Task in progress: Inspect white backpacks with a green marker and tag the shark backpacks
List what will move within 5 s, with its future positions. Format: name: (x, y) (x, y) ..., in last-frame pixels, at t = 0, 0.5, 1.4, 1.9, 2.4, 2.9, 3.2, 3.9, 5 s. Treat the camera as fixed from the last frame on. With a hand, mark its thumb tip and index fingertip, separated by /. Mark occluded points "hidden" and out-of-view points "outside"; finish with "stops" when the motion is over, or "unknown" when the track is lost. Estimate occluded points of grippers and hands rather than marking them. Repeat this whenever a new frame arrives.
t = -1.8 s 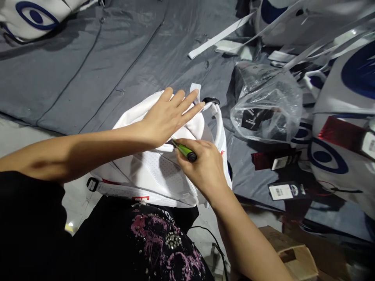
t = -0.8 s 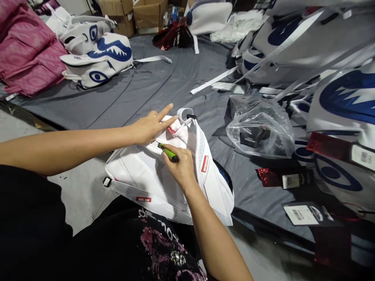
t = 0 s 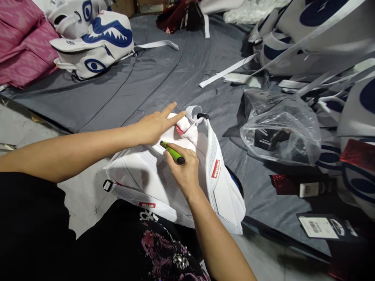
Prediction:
white shark backpack: (175, 173) (177, 175) (178, 171) (186, 163) (192, 153) (184, 161) (170, 168) (167, 175) (159, 174)
green marker: (173, 153) (166, 154) (172, 152) (269, 141) (266, 140) (287, 147) (190, 144) (165, 147) (162, 141)
left hand: (157, 135)/(186, 111) (152, 133)/(180, 117) (153, 131)/(179, 117) (155, 138)/(179, 119) (156, 138)/(180, 119) (156, 136)/(181, 119) (156, 137)/(184, 114) (154, 146)/(161, 129) (146, 146)/(146, 127)
right hand: (168, 152)/(166, 146) (163, 154)/(159, 147) (166, 152)/(163, 150) (282, 148)/(272, 140) (259, 143)/(266, 140) (278, 145)/(270, 143) (196, 149)/(188, 145) (171, 153)/(169, 151) (160, 147)/(157, 143)

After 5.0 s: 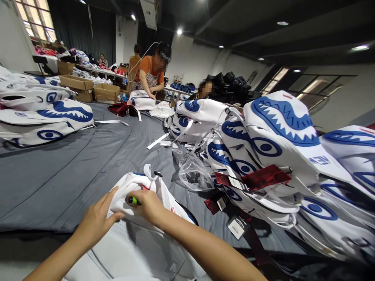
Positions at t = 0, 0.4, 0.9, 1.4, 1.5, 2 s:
white shark backpack: (136, 238) (135, 235) (139, 236) (142, 232) (143, 233) (145, 222)
green marker: (133, 201) (126, 198) (130, 197) (126, 199) (122, 203) (131, 207)
left hand: (118, 210)/(117, 190) (118, 210)/(117, 189) (119, 211)/(118, 189) (120, 222)/(116, 189) (118, 222)/(117, 189) (115, 219)/(120, 189)
right hand: (132, 207)/(128, 204) (128, 206)/(128, 207) (123, 205)/(128, 206) (126, 207)/(125, 210) (125, 210)/(123, 210) (131, 211)/(124, 207)

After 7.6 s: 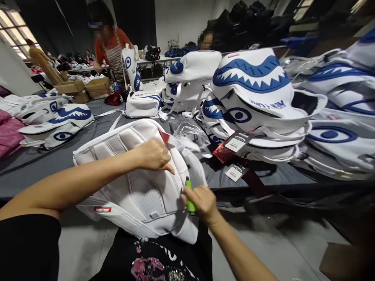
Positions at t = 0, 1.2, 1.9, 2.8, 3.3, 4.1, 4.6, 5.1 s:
white shark backpack: (141, 180) (137, 176) (132, 165) (132, 165) (132, 166) (137, 172) (137, 175) (137, 195)
green marker: (190, 197) (183, 170) (176, 167) (176, 163) (175, 161) (175, 161) (182, 172) (185, 197)
left hand: (172, 172)/(158, 161) (164, 171)/(160, 162) (162, 171)/(159, 169) (162, 169)/(159, 168) (159, 168)/(160, 168) (164, 173)/(163, 167) (155, 170)/(153, 161) (152, 187)/(142, 177)
right hand: (187, 195)/(185, 189) (174, 166)/(175, 167) (166, 164)/(168, 166) (166, 161)/(168, 166) (165, 159)/(167, 165) (165, 160)/(168, 167) (172, 168)/(173, 164) (179, 194)/(172, 186)

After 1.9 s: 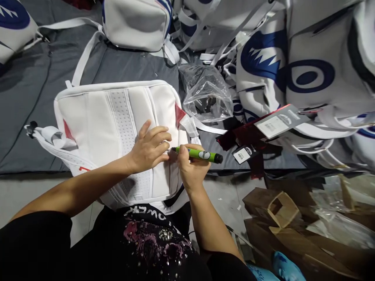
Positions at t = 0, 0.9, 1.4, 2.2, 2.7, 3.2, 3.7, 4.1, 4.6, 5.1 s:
white shark backpack: (123, 142) (123, 144) (124, 143) (131, 148) (131, 154) (142, 226) (153, 193) (157, 183) (161, 184) (159, 181)
green marker: (196, 154) (197, 147) (196, 145) (193, 143) (202, 161) (221, 222) (178, 192) (170, 181) (167, 180) (182, 159)
left hand: (172, 156)/(166, 150) (171, 153)/(166, 150) (165, 149)/(167, 149) (170, 153)/(170, 145) (158, 149)/(157, 136) (176, 228)/(161, 220) (154, 171)/(150, 169) (158, 146)/(169, 115) (157, 154)/(183, 117) (159, 148)/(177, 117)
right hand: (181, 147)/(181, 149) (181, 142)/(181, 148) (179, 140)/(179, 146) (178, 140)/(178, 147) (189, 155)/(187, 144) (206, 207)/(210, 217) (177, 185)/(166, 176) (167, 169)/(158, 166) (164, 168)/(155, 166) (176, 151)/(176, 140)

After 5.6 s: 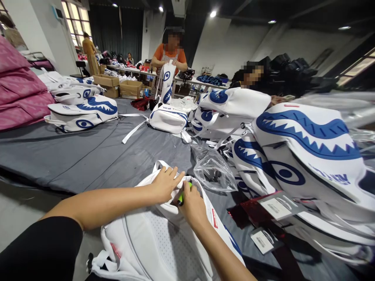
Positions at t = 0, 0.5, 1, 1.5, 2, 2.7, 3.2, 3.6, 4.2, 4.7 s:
white shark backpack: (165, 226) (169, 227) (169, 220) (167, 216) (165, 215) (166, 217) (169, 215) (168, 223) (170, 223) (176, 226)
green marker: (183, 195) (185, 194) (186, 196) (186, 204) (181, 205) (180, 205) (179, 205) (181, 210) (182, 209) (176, 209)
left hand: (171, 198)/(183, 173) (170, 194)/(182, 172) (170, 192)/(179, 173) (172, 189)/(178, 176) (171, 187)/(178, 176) (171, 186)/(178, 176) (169, 191)/(178, 176) (168, 187)/(177, 177) (164, 195)/(180, 176) (160, 190)/(180, 175)
right hand: (181, 199)/(183, 186) (181, 200)/(183, 184) (182, 196)/(184, 184) (180, 204)/(175, 199) (176, 205)/(172, 200) (174, 204)/(171, 200) (175, 201)/(172, 204) (175, 204)/(174, 202) (176, 203)/(175, 201) (171, 205)/(167, 204)

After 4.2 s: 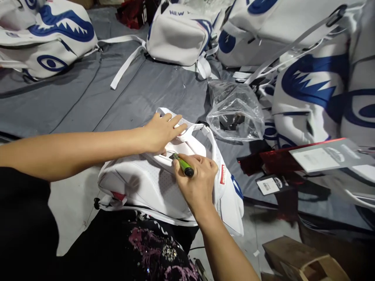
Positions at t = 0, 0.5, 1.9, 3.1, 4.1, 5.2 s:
white shark backpack: (170, 176) (176, 178) (178, 182) (176, 175) (177, 173) (172, 177)
green marker: (183, 165) (176, 165) (166, 164) (163, 157) (161, 156) (177, 164)
left hand: (164, 149)/(185, 125) (158, 144)/(185, 124) (147, 142)/(176, 112) (148, 137)/(175, 117) (149, 136)/(173, 118) (155, 140)/(182, 116)
right hand: (176, 159)/(176, 156) (169, 161)/(166, 160) (160, 161)/(158, 153) (157, 156)/(156, 148) (156, 155)/(152, 149) (174, 162)/(170, 159)

